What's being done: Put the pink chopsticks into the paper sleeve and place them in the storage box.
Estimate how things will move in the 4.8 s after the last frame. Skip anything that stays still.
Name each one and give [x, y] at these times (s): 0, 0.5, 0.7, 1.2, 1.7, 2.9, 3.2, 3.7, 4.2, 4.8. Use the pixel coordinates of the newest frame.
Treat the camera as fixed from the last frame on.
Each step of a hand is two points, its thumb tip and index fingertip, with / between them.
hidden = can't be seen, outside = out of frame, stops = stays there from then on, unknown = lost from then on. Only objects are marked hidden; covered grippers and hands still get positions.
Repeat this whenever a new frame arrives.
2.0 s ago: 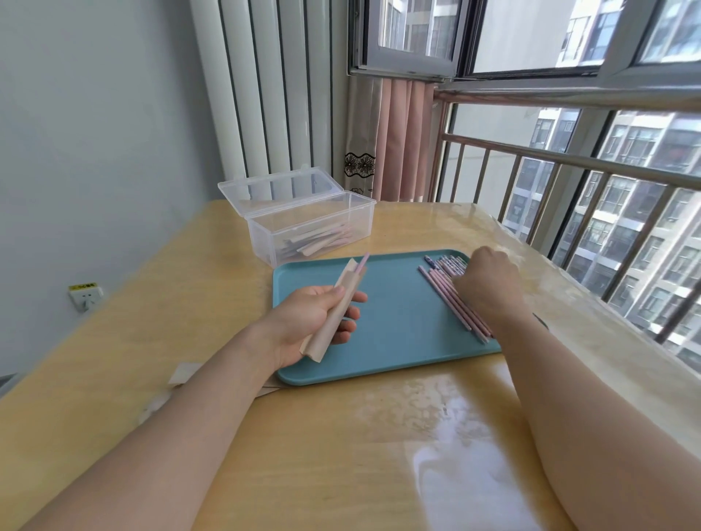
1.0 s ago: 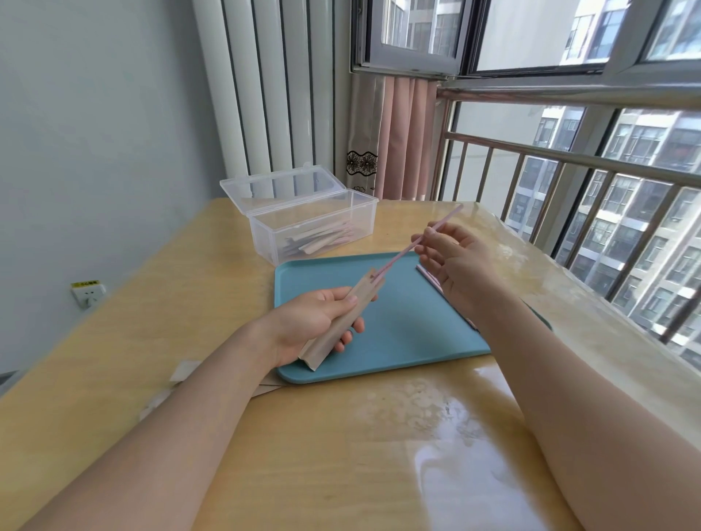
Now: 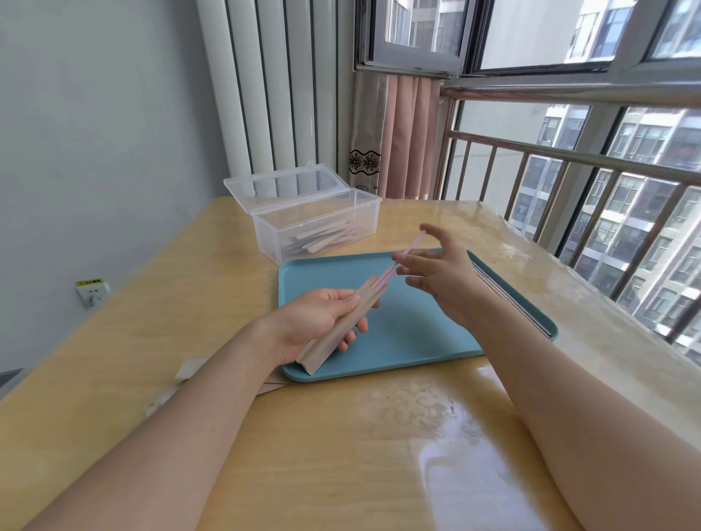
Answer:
brown paper sleeve: [341, 326] [336, 317] [344, 250] [304, 210] hidden hidden hidden hidden hidden hidden
pink chopstick: [386, 275] [347, 302] hidden hidden hidden hidden hidden hidden hidden hidden
brown paper sleeve: hidden hidden hidden [250, 361] [241, 359] [348, 296] [343, 301] [348, 304] stops
pink chopstick: hidden hidden hidden hidden [432, 303] [424, 298] [406, 255] [433, 234] [420, 243] [379, 280]
left hand: [359, 294]/[379, 305] [354, 286]/[372, 297] [301, 235]/[318, 245] [258, 247]/[272, 255] [249, 255]/[262, 280] [349, 282]/[368, 300] [344, 283]/[366, 299] [353, 287]/[372, 295] [353, 288]/[369, 289] [351, 289]/[371, 306]
right hand: [397, 257]/[417, 231] [376, 262]/[372, 262] [400, 229]/[400, 229] [344, 185]/[354, 184] [249, 381]/[264, 358] [426, 292]/[442, 293] [405, 253]/[403, 253] [424, 236]/[425, 238] [408, 249]/[410, 249] [413, 246]/[408, 241]

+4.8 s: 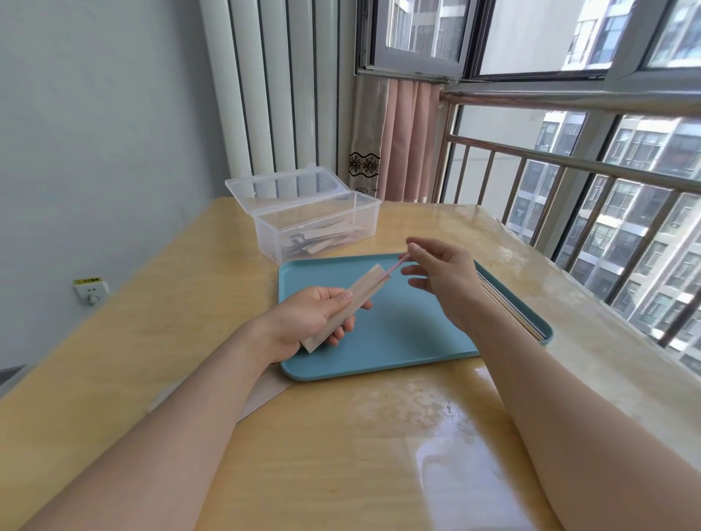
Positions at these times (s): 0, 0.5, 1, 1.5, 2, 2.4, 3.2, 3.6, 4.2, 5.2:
brown paper sleeve: [344, 308] [343, 306] [340, 304] [342, 303] [350, 308] [350, 308] [338, 299] [327, 185] hidden hidden
pink chopstick: [378, 281] [361, 292] [354, 291] [354, 292] [363, 297] [363, 297] [342, 292] hidden hidden hidden
pink chopstick: hidden hidden [454, 308] [443, 301] [432, 241] [418, 250] [349, 286] hidden hidden hidden
brown paper sleeve: hidden hidden hidden hidden hidden hidden hidden [234, 370] [234, 370] [317, 271]
left hand: [351, 290]/[370, 307] [350, 290]/[371, 304] [345, 288]/[364, 299] [347, 289]/[365, 302] [352, 292]/[373, 306] [352, 290]/[374, 306] [341, 277]/[361, 292] [274, 200]/[282, 226] [253, 350]/[252, 349] [325, 252]/[345, 268]
right hand: [412, 248]/[407, 243] [396, 255]/[381, 261] [445, 298]/[460, 300] [436, 288]/[453, 296] [440, 234]/[474, 214] [431, 237]/[451, 215] [383, 253]/[381, 253] [368, 162]/[370, 166] [245, 392]/[235, 354] [324, 283]/[333, 293]

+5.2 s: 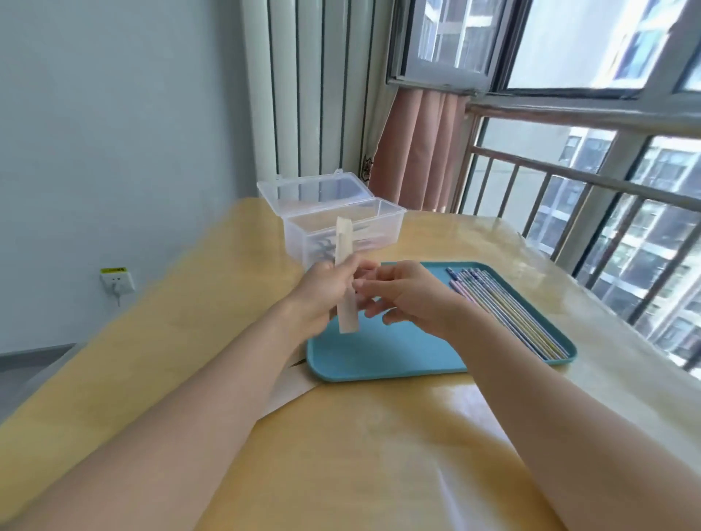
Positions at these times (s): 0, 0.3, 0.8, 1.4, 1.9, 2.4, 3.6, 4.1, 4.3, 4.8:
brown paper sleeve: [346, 275] [342, 303] [353, 319] [352, 320] [353, 329] stops
pink chopstick: hidden [480, 316] [422, 282] [430, 263] [413, 279] [383, 295] [369, 302] [374, 307] stops
pink chopstick: hidden hidden hidden hidden hidden hidden [464, 308] [435, 262] [437, 260] [388, 291]
left hand: [358, 257]/[376, 274] [365, 268]/[372, 292] [377, 281]/[389, 309] [377, 282]/[400, 287] [380, 293]/[397, 315] [375, 292]/[393, 315] [373, 289]/[392, 310] [380, 294]/[398, 315] stops
right hand: [356, 287]/[364, 297] [458, 303]/[487, 301] [423, 266]/[420, 266] [442, 253]/[443, 250] [418, 273]/[415, 262] [410, 269]/[405, 259] [456, 289]/[471, 303] [450, 250]/[472, 231] [450, 247]/[472, 228] [421, 259]/[416, 256]

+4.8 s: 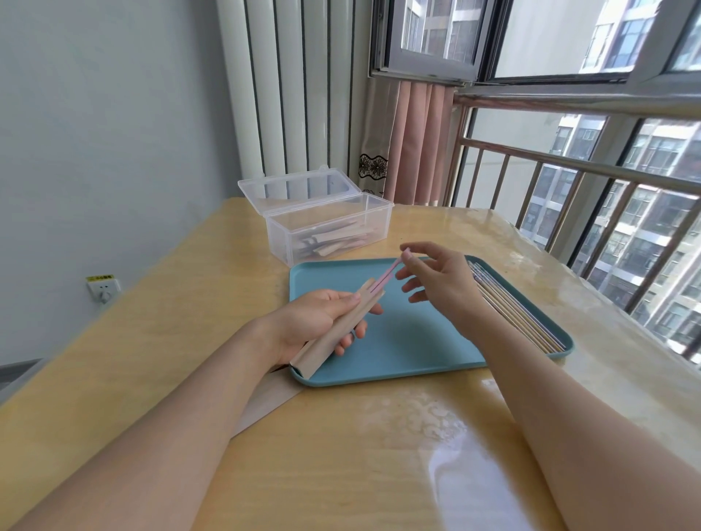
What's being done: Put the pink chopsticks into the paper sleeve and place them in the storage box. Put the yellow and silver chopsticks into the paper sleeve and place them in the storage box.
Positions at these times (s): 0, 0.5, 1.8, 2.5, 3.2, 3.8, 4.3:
brown paper sleeve: [337, 330] [329, 313] [334, 247] stops
pink chopstick: [354, 309] [339, 299] hidden hidden hidden hidden hidden
pink chopstick: [372, 289] [343, 293] hidden hidden hidden hidden hidden
brown paper sleeve: hidden hidden [225, 410] [222, 417] [340, 288] [322, 317] [333, 325]
yellow chopstick with patterned top: [448, 313] [448, 313] [448, 313] [448, 313] [431, 299] [416, 286] [434, 245]
left hand: [359, 293]/[380, 313] [349, 276]/[368, 296] [249, 335]/[244, 349] [235, 400]/[253, 364] [366, 287]/[372, 287] [346, 291]/[356, 296] [356, 287]/[380, 297]
right hand: [404, 255]/[400, 251] [369, 260]/[364, 269] [243, 389]/[239, 376] [260, 438]/[248, 409] [343, 267]/[348, 256] [414, 270]/[417, 282] [446, 234]/[443, 237]

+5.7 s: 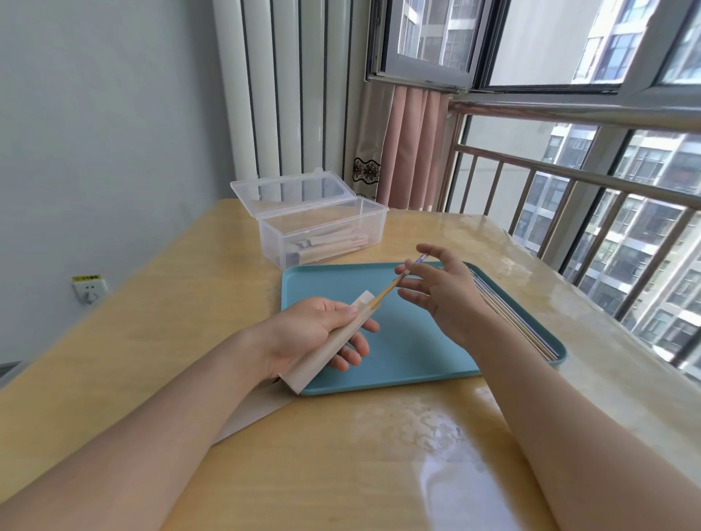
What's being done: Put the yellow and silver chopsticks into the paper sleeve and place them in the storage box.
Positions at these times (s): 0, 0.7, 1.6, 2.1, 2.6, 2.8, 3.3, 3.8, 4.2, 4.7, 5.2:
brown paper sleeve: [328, 344] [325, 332] [326, 335] [325, 334] [329, 335] [331, 334] [331, 338] [335, 341] [336, 340] [331, 337] [335, 329]
yellow chopstick with patterned top: [378, 299] [356, 301] [356, 302] [354, 301] [359, 303] [365, 303] [371, 307] [374, 312] [375, 310] [368, 306] [374, 300]
yellow chopstick with patterned top: hidden hidden hidden [468, 290] [455, 240] [446, 247] [425, 261] [411, 276] [410, 274] [386, 286] [387, 287]
silver metal chopstick: hidden hidden [461, 319] [430, 325] stops
silver metal chopstick: hidden hidden [457, 306] [441, 319] stops
silver metal chopstick: hidden hidden [463, 314] [449, 305] [432, 294] stops
left hand: [356, 305]/[375, 330] [348, 295]/[369, 313] [349, 299]/[365, 317] [350, 299]/[365, 317] [353, 302]/[366, 317] [357, 303]/[370, 316] [362, 307]/[375, 317] [363, 311]/[378, 327] [363, 309]/[381, 327] [359, 302]/[377, 319] [356, 303]/[376, 330]
right hand: [405, 266]/[414, 249] [472, 286]/[477, 289] [449, 307]/[473, 305] [444, 289]/[461, 291] [465, 218]/[446, 232] [456, 229]/[442, 241] [429, 243]/[418, 260] [414, 258]/[465, 232] [423, 249]/[458, 221] [422, 246]/[433, 234] [431, 247]/[439, 238]

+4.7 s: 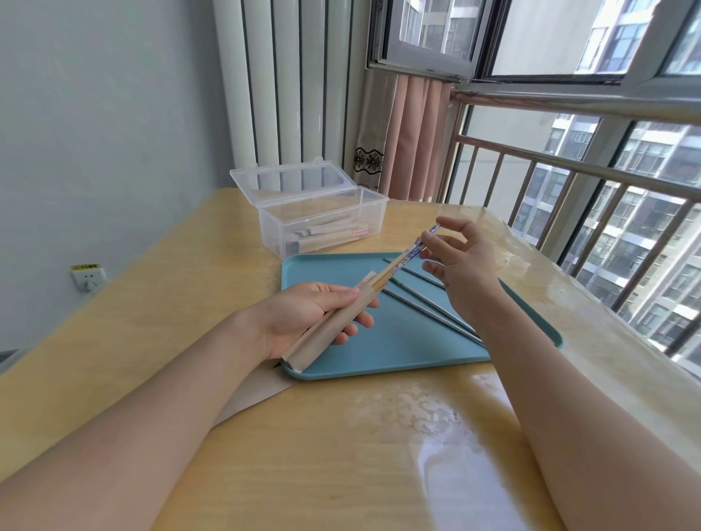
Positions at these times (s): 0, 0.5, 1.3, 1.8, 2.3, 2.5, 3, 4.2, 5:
brown paper sleeve: [331, 324] [334, 317] [333, 316] [333, 314] [334, 209] [323, 192] [328, 240] stops
yellow chopstick with patterned top: [368, 293] [374, 287] [367, 290] [367, 290] [372, 200] [351, 180] hidden hidden hidden
yellow chopstick with patterned top: [386, 275] [387, 276] [367, 287] [367, 287] [372, 197] [351, 178] hidden hidden hidden
brown paper sleeve: hidden [245, 395] [245, 395] [245, 395] [245, 395] [245, 395] [245, 395] [325, 301] [323, 311]
silver metal chopstick: [432, 281] [432, 281] [432, 281] [432, 281] [432, 281] [432, 281] [432, 281] [432, 281] [415, 300]
left hand: [359, 290]/[377, 307] [356, 291]/[376, 318] [353, 291]/[373, 314] [352, 290]/[374, 312] [257, 216]/[278, 235] [268, 235]/[278, 249] [265, 279]/[266, 296] [337, 274]/[348, 292] [346, 269]/[341, 298]
right hand: [422, 235]/[433, 224] [431, 236]/[439, 228] [421, 243]/[421, 242] [421, 241]/[421, 240] [381, 190]/[380, 198] [354, 170]/[357, 178] [264, 330]/[266, 320] [361, 281]/[373, 289] [400, 294]/[427, 303]

